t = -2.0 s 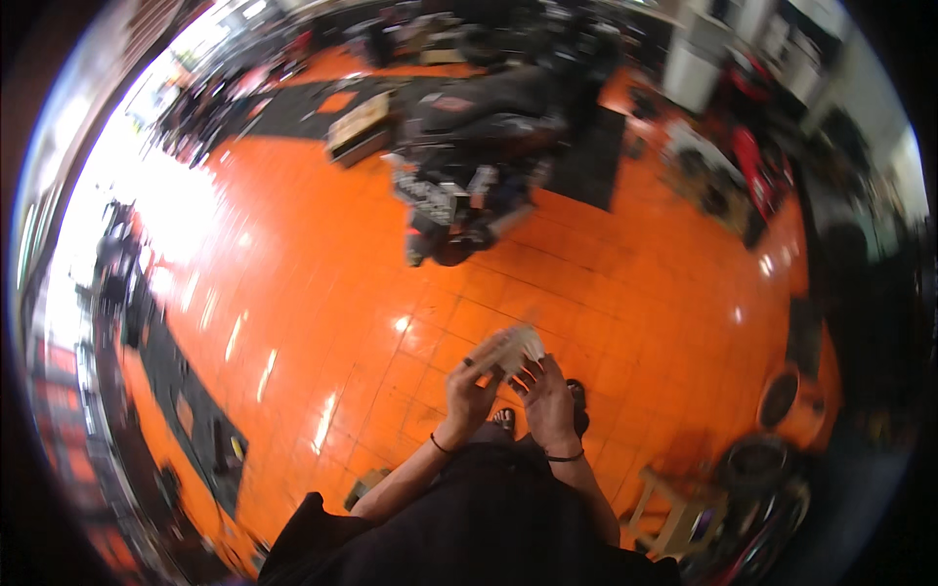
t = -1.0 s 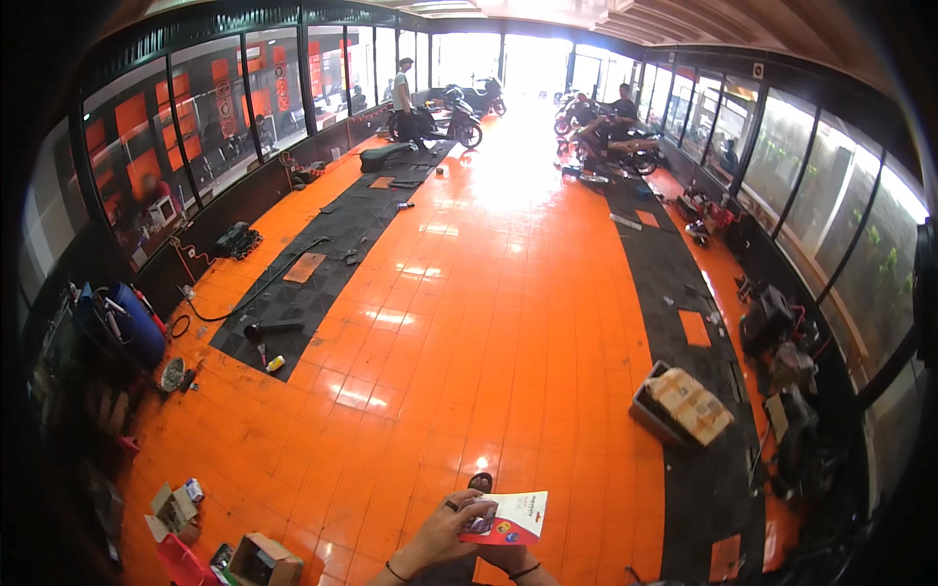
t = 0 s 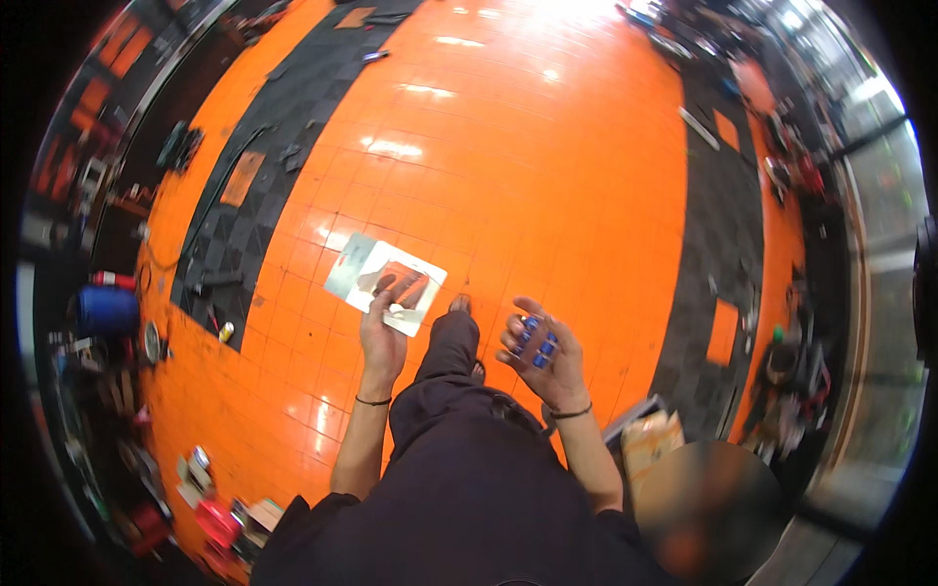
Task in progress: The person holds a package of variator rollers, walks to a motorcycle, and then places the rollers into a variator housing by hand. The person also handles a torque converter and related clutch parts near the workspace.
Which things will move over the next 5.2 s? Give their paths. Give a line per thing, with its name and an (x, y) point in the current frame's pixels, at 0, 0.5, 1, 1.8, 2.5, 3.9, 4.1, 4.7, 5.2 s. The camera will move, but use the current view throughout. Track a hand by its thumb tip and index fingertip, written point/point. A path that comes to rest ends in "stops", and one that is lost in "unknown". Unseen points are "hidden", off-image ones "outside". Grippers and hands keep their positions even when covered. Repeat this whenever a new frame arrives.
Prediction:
roller package card: (385, 283) (529, 51) outside outside outside outside outside hidden hidden
clear plastic blister tray: (535, 341) (601, 90) (614, 16) outside outside hidden hidden outside hidden
bunch of blue variator rollers: (535, 341) (602, 91) (614, 16) outside outside outside outside outside outside
left hand: (385, 285)/(397, 268) (530, 54)/(532, 58) outside/(584, 2) outside outside outside outside outside outside
right hand: (555, 311)/(520, 300) (607, 81)/(595, 77) (611, 10)/(606, 10) outside outside outside outside outside outside

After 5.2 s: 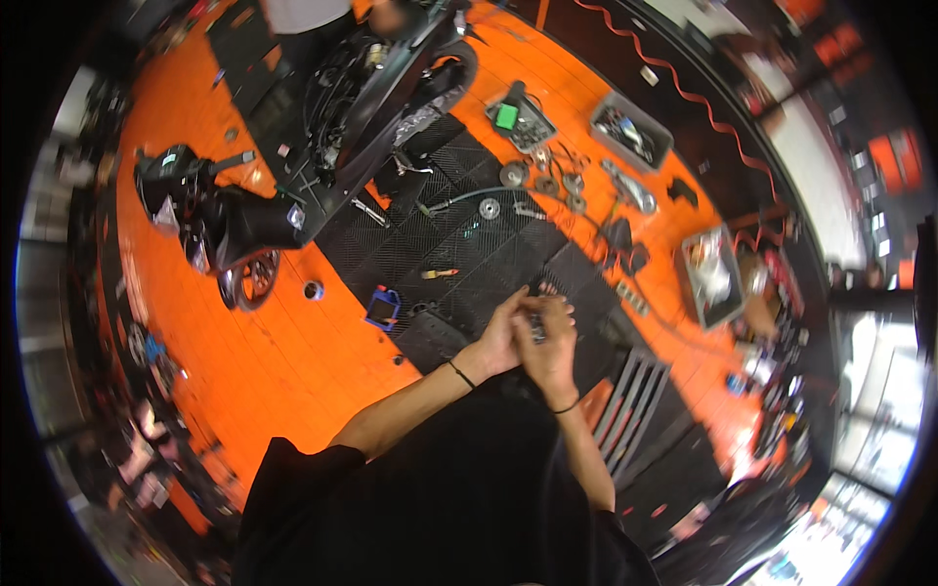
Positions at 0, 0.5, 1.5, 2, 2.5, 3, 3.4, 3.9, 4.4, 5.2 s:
bunch of blue variator rollers: (536, 327) (527, 207) (457, 210) (425, 222) (498, 186) (507, 204) (504, 195) (458, 166) (435, 194) hidden
round metal variator housing: (490, 208) (490, 208) (490, 208) (490, 208) (490, 208) (492, 211) (494, 213) (446, 191) (434, 216) (442, 221)
blue variator roller: hidden hidden hidden hidden hidden hidden hidden (453, 170) (429, 202) (442, 212)
left hand: (522, 287)/(553, 297) (510, 188)/(529, 173) (444, 211)/(441, 200) (417, 221)/(403, 214) (498, 177)/(499, 181) (497, 195)/(492, 191) (492, 216)/(484, 217) (439, 197)/(441, 190) (423, 230)/(423, 216) (422, 232)/(422, 216)
right hand: (517, 319)/(531, 305) (516, 212)/(521, 179) (482, 174)/(478, 188) (451, 271)/(449, 274) (496, 175)/(484, 184) (506, 195)/(499, 199) (501, 188)/(494, 191) (456, 168)/(448, 172) (432, 200)/(427, 203) (447, 211)/(438, 212)

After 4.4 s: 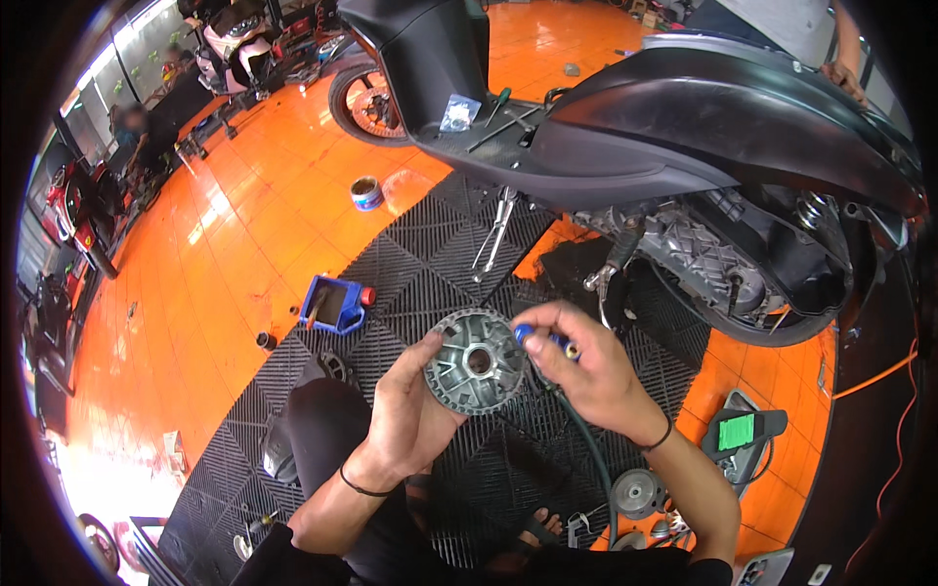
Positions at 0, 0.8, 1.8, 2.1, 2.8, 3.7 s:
bunch of blue variator rollers: (557, 343) hidden (565, 357) (565, 381) (543, 415) (589, 340)
round metal variator housing: (475, 360) (457, 392) (434, 388) (446, 407) (450, 410) (430, 394)
blue variator roller: (523, 333) (501, 384) (472, 392) (481, 420) (482, 425) (464, 412)
blue variator roller: hidden hidden (554, 321) (519, 381) (493, 406) (470, 389)
left hand: (426, 334)/(479, 325) (404, 329)/(480, 326) (365, 323)/(485, 337) (375, 333)/(488, 370) (390, 335)/(496, 375) (352, 329)/(492, 340)
right hand: (533, 341)/(522, 328) (509, 399)/(498, 370) (553, 333)/(535, 313) (514, 400)/(517, 371) (503, 424)/(495, 393) (574, 311)/(559, 307)

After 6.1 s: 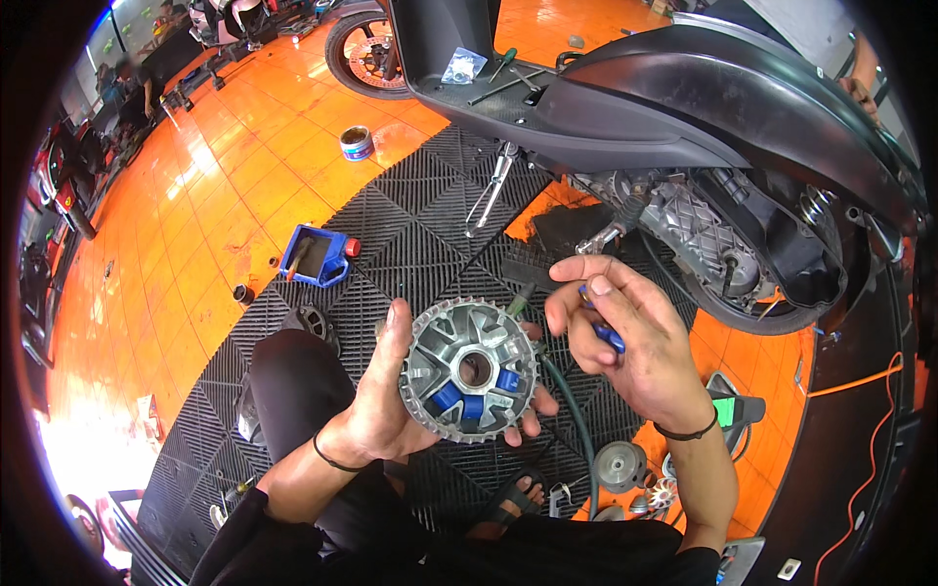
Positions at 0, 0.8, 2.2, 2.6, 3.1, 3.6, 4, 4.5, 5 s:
bunch of blue variator rollers: (607, 331) hidden (582, 310) hidden hidden hidden hidden hidden hidden
round metal variator housing: (469, 371) (470, 376) (460, 358) (463, 386) (473, 400) (475, 405) (473, 364) (482, 373) (453, 377)
blue variator roller: (444, 398) (448, 395) (439, 363) (436, 374) (450, 388) (451, 392) (443, 364) (460, 382) (441, 385)
blue variator roller: (472, 409) (469, 411) (452, 388) (439, 402) (448, 417) (448, 422) (453, 390) (475, 400) (461, 400)
blue variator roller: (507, 381) (505, 396) (488, 382) (480, 419) (485, 435) (484, 441) (496, 393) (512, 390) hidden
blue variator roller: hidden (522, 371) (496, 362) (499, 403) (505, 422) (504, 428) (508, 372) hidden hidden
blue variator roller: hidden hidden hidden (556, 320) (520, 380) (510, 389) (493, 335) hidden hidden
blue variator roller: hidden hidden hidden hidden hidden (584, 365) (580, 288) (503, 332) (464, 344)
left hand: (386, 292)/(530, 329) (393, 351)/(516, 319) (391, 286)/(513, 314) (394, 287)/(534, 343) (417, 296)/(542, 371) (423, 299)/(542, 378) (418, 286)/(523, 312) (416, 327)/(494, 323) (390, 337)/(456, 326)
right hand: (594, 284)/(556, 281) (517, 389)/(517, 354) (582, 285)/(572, 275) (550, 332)/(542, 306) (532, 392)/(517, 364) (539, 387)/(519, 342) (578, 294)/(559, 276) (511, 349)/(492, 318) (463, 361)/(472, 336)

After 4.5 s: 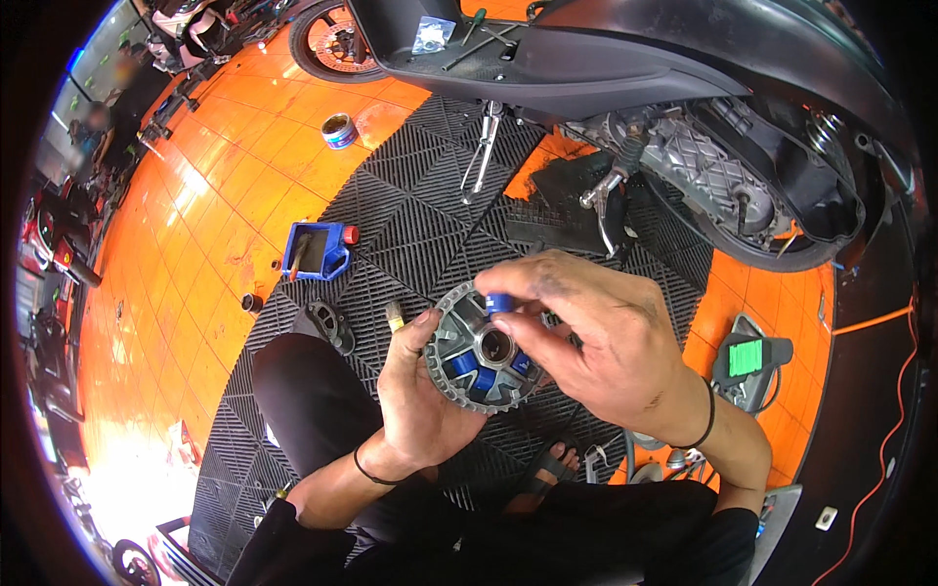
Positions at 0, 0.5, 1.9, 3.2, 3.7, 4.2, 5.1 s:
round metal variator housing: (487, 349) (481, 357) (487, 316) (571, 338) (462, 418) (533, 127) (477, 50)
blue variator roller: (465, 362) (446, 368) hidden hidden hidden hidden hidden
blue variator roller: (498, 303) (460, 322) hidden hidden hidden hidden hidden
left hand: (409, 310)/(492, 293) (384, 325)/(453, 302) (412, 292)/(452, 282) (376, 226)/(400, 201) (393, 254)/(395, 214) (422, 136)/(435, 126) (468, 45)/(451, 70)
right hand: (511, 321)/(483, 290) (462, 340)/(468, 312) (481, 373)/(449, 269) (606, 174)/(641, 119) (626, 157)/(636, 126) (621, 195)/(618, 158) (616, 205)/(617, 160)

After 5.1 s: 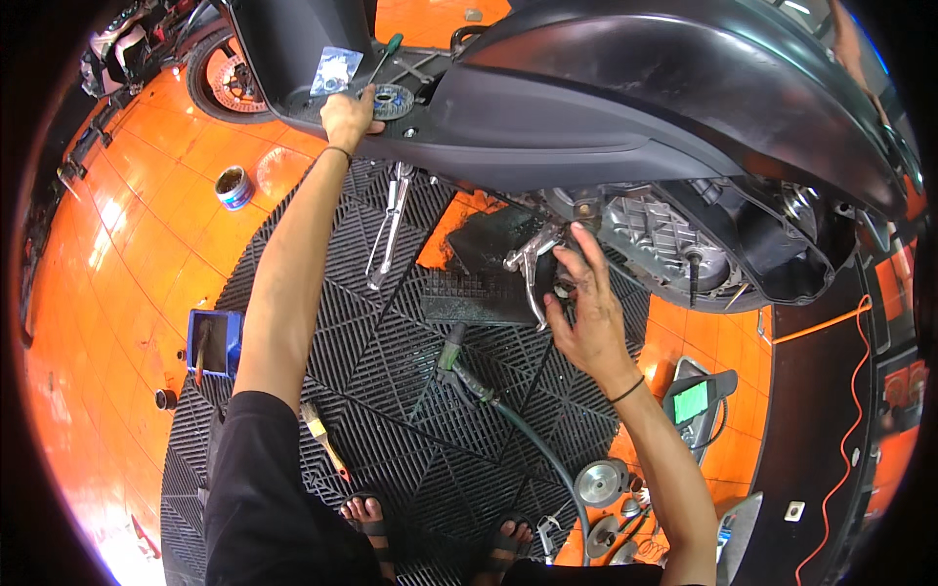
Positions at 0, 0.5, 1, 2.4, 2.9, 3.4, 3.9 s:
left hand: (380, 84)/(359, 114) (377, 92)/(360, 116) (377, 95)/(348, 111) (339, 427)/(346, 411) (349, 430)/(352, 412) (369, 424)/(368, 402) (363, 413)/(362, 393)
right hand: (559, 299)/(564, 249) (558, 297)/(567, 249) (562, 306)/(568, 246) (513, 524)/(520, 512) (525, 529)/(524, 518) (522, 530)/(528, 520) (525, 525)/(535, 517)

